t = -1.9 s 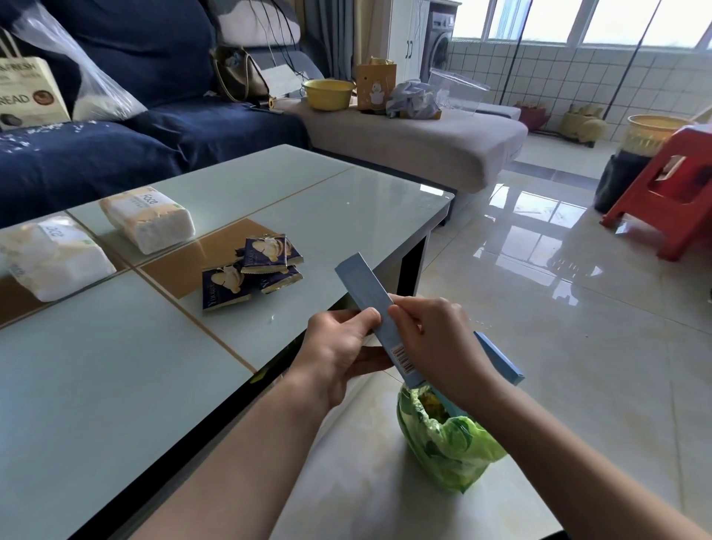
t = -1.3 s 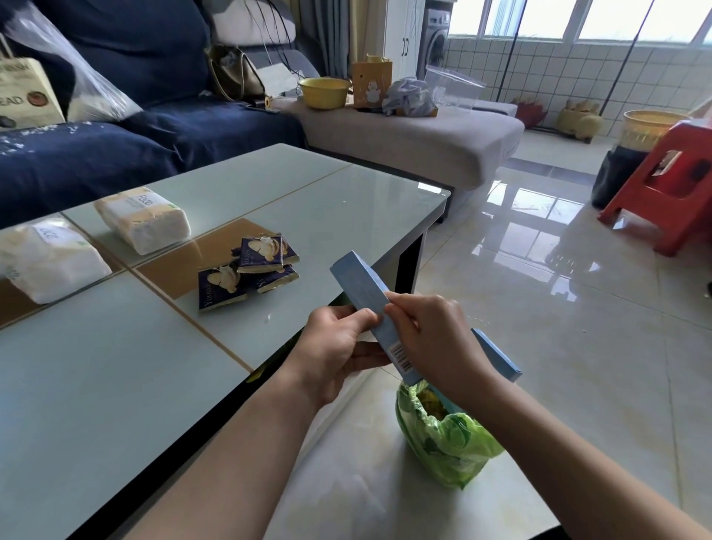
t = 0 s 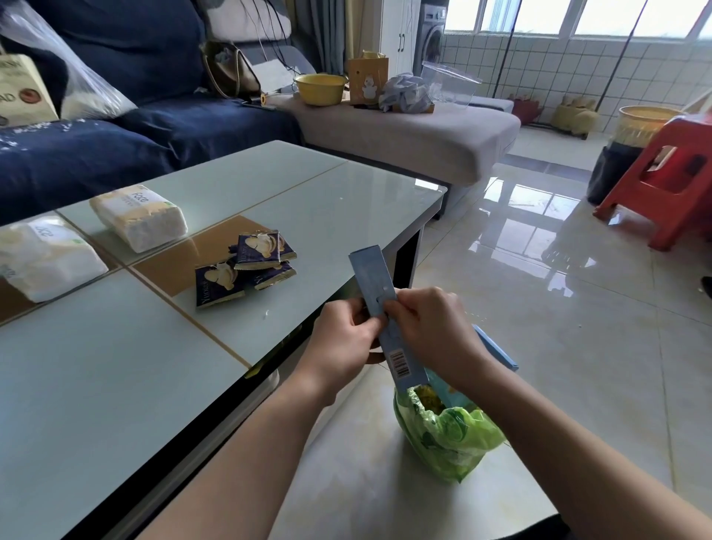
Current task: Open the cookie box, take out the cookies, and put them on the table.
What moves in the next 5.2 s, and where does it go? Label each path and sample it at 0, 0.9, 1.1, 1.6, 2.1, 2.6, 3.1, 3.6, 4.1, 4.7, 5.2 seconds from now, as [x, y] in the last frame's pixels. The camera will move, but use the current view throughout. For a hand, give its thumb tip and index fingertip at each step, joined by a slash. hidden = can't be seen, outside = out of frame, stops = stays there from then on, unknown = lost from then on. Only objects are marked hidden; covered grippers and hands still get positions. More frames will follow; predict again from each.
light blue cookie box: [387, 316] [378, 312] [380, 314] [377, 306] [353, 287] [320, 290] [311, 279] [321, 289] [324, 294] [330, 295] [334, 304]
left hand: [389, 310]/[401, 303] [385, 309]/[399, 306] [379, 312]/[392, 300] [376, 304]/[396, 300] [334, 274]/[345, 287] [285, 281]/[299, 280] [287, 297]/[296, 278] [286, 299]/[303, 289] [287, 300]/[303, 295] [291, 317]/[306, 306] [302, 306]/[320, 307]
right hand: [389, 300]/[400, 327] [391, 321]/[374, 315] [391, 320]/[370, 314] [388, 306]/[378, 307] [372, 310]/[369, 296] [335, 303]/[330, 299] [319, 307]/[317, 289] [318, 308]/[302, 283] [321, 311]/[302, 293] [323, 322]/[302, 307] [320, 327]/[307, 298]

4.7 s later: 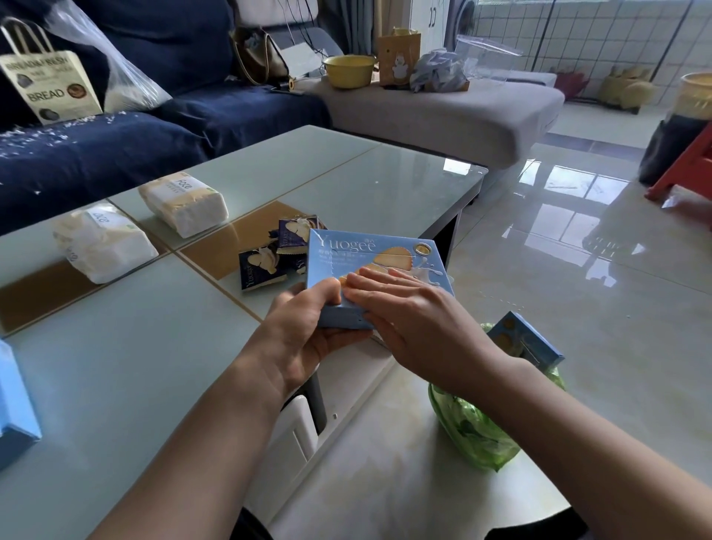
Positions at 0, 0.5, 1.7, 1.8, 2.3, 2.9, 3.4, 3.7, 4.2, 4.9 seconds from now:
light blue cookie box: [376, 278] [380, 288] [381, 284] [383, 280] [388, 303] [399, 296] [402, 330] [391, 331] [401, 343] [397, 328]
left hand: [337, 300]/[350, 289] [348, 290]/[365, 291] [354, 300]/[357, 290] [361, 289]/[358, 281] [348, 251]/[367, 267] [378, 291]/[365, 279] [382, 316]/[378, 293] [381, 307]/[364, 277] [377, 310]/[376, 294] [385, 280]/[379, 282]
right hand: [370, 306]/[350, 290] [367, 311]/[353, 282] [382, 314]/[350, 288] [382, 311]/[354, 281] [374, 301]/[429, 228] [385, 295]/[406, 273] [385, 300]/[407, 222] [385, 306]/[393, 278] [380, 308]/[395, 295] [396, 285]/[395, 272]

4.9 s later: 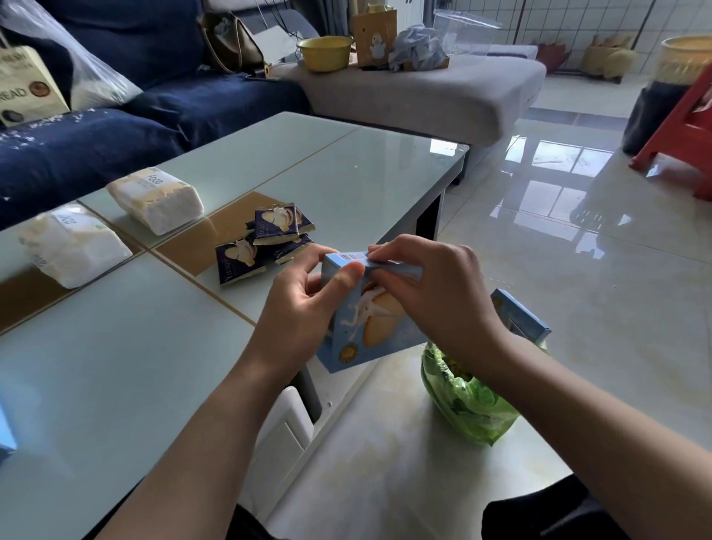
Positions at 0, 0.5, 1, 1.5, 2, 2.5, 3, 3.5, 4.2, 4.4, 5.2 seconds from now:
light blue cookie box: [375, 312] [386, 304] [387, 327] [390, 308] [393, 319] [384, 331] [375, 263] [400, 263] [400, 265] [401, 268] [405, 270]
left hand: [358, 264]/[354, 266] [342, 241]/[349, 256] [337, 240]/[353, 270] [339, 238]/[349, 273] [357, 249]/[354, 278] [364, 260]/[357, 286] [345, 245]/[333, 247] [385, 272]/[371, 241] [400, 280]/[378, 240] [403, 285]/[381, 242] [411, 285]/[385, 241]
right hand: [372, 268]/[371, 255] [375, 251]/[372, 248] [363, 264]/[358, 248] [355, 297]/[372, 220] [361, 324]/[368, 248] [359, 337]/[367, 269] [390, 240]/[411, 232] [383, 262]/[381, 284] [395, 274]/[399, 278] [396, 281]/[395, 278] [404, 276]/[415, 284]

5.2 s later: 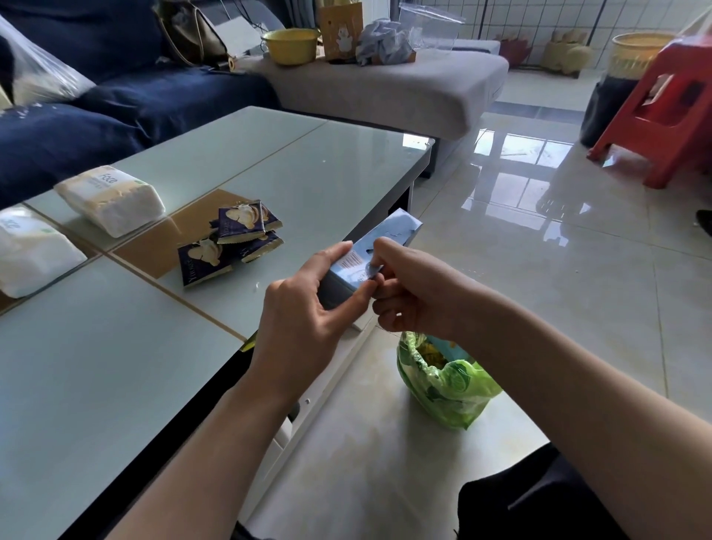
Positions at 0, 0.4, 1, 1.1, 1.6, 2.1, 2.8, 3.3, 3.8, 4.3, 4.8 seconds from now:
light blue cookie box: [369, 263] [375, 267] [366, 260] [354, 271] [352, 273] [353, 277] [355, 296] [352, 297] [360, 305] [355, 298] [359, 297]
left hand: [373, 278]/[348, 235] [382, 292]/[358, 245] [355, 274]/[350, 239] [346, 258]/[340, 239] [339, 255]/[358, 241] [342, 257]/[357, 244] [332, 246]/[355, 256] [346, 248]/[361, 248] [338, 256]/[365, 264] [329, 251]/[354, 256] [330, 251]/[354, 258]
right hand: [370, 270]/[380, 277] [376, 262]/[373, 283] [367, 260]/[389, 287] [357, 277]/[385, 299] [348, 251]/[375, 286] [352, 253]/[381, 291] [355, 253]/[378, 292] [353, 260]/[384, 287] [351, 258]/[379, 294] [333, 289]/[355, 312] [332, 284]/[360, 310]

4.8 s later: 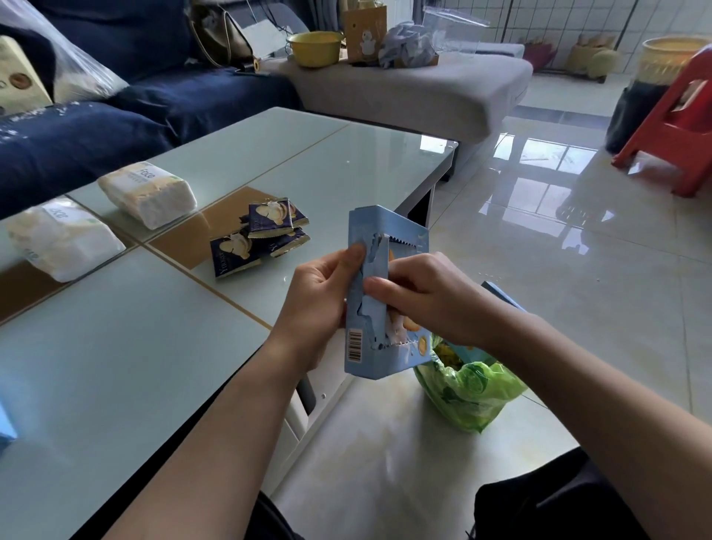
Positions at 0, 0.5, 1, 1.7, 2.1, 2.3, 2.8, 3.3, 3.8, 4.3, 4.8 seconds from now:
light blue cookie box: [386, 293] [378, 286] [367, 268] [372, 266] [382, 274] [362, 281] [366, 281] [366, 282] [370, 326] [367, 331] [287, 292]
stack of dark blue cookie packets: hidden hidden hidden hidden hidden hidden [368, 277] [362, 284] [371, 327] [366, 334] [291, 292]
left hand: [360, 247]/[383, 255] [366, 249]/[375, 239] [354, 239]/[358, 222] [355, 241]/[364, 225] [362, 239]/[365, 232] [348, 232]/[349, 240] [335, 245]/[345, 252] [318, 269]/[317, 244] [348, 301]/[316, 237] [348, 266]/[325, 281] [260, 237]/[246, 263]
right hand: [362, 279]/[386, 305] [360, 289]/[375, 296] [382, 250]/[395, 264] [401, 249]/[393, 262] [394, 257]/[378, 230] [376, 290]/[358, 250] [393, 262]/[372, 233] [400, 234]/[415, 209] [365, 278]/[386, 266] [373, 214]/[374, 196] [306, 282]/[323, 262]

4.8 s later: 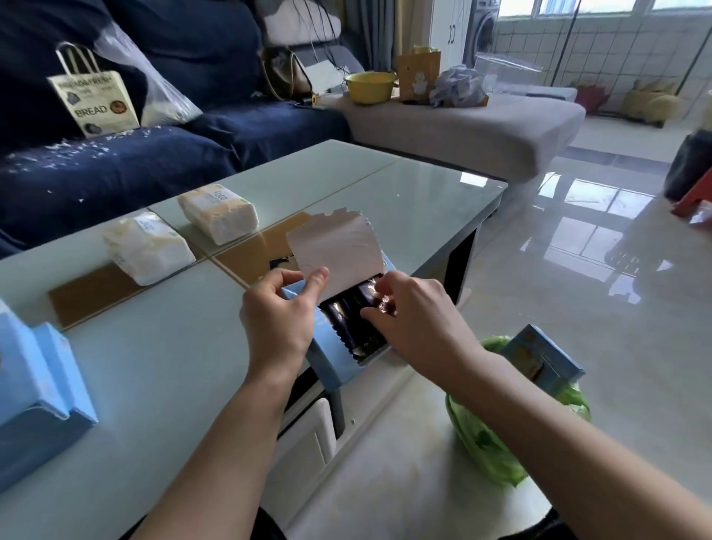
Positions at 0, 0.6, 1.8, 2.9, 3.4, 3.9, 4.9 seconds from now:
light blue cookie box: [343, 317] [305, 308] [184, 299] [139, 293] [160, 301] [155, 291] [176, 264]
stack of dark blue cookie packets: [356, 320] [315, 303] [183, 292] [184, 331] stops
dark blue cookie packet: hidden hidden hidden [66, 305] [128, 315] [120, 290] [192, 292]
left hand: [324, 263]/[309, 286] [286, 248]/[272, 262] [139, 254]/[126, 267] [71, 256]/[70, 269] [113, 254]/[107, 263] [110, 252]/[95, 261] [92, 239]/[112, 262]
right hand: [362, 309]/[378, 292] [302, 312]/[332, 276] [221, 293]/[209, 274] [189, 275]/[183, 250] [153, 310]/[175, 311] [150, 291]/[170, 294] [247, 213]/[232, 260]

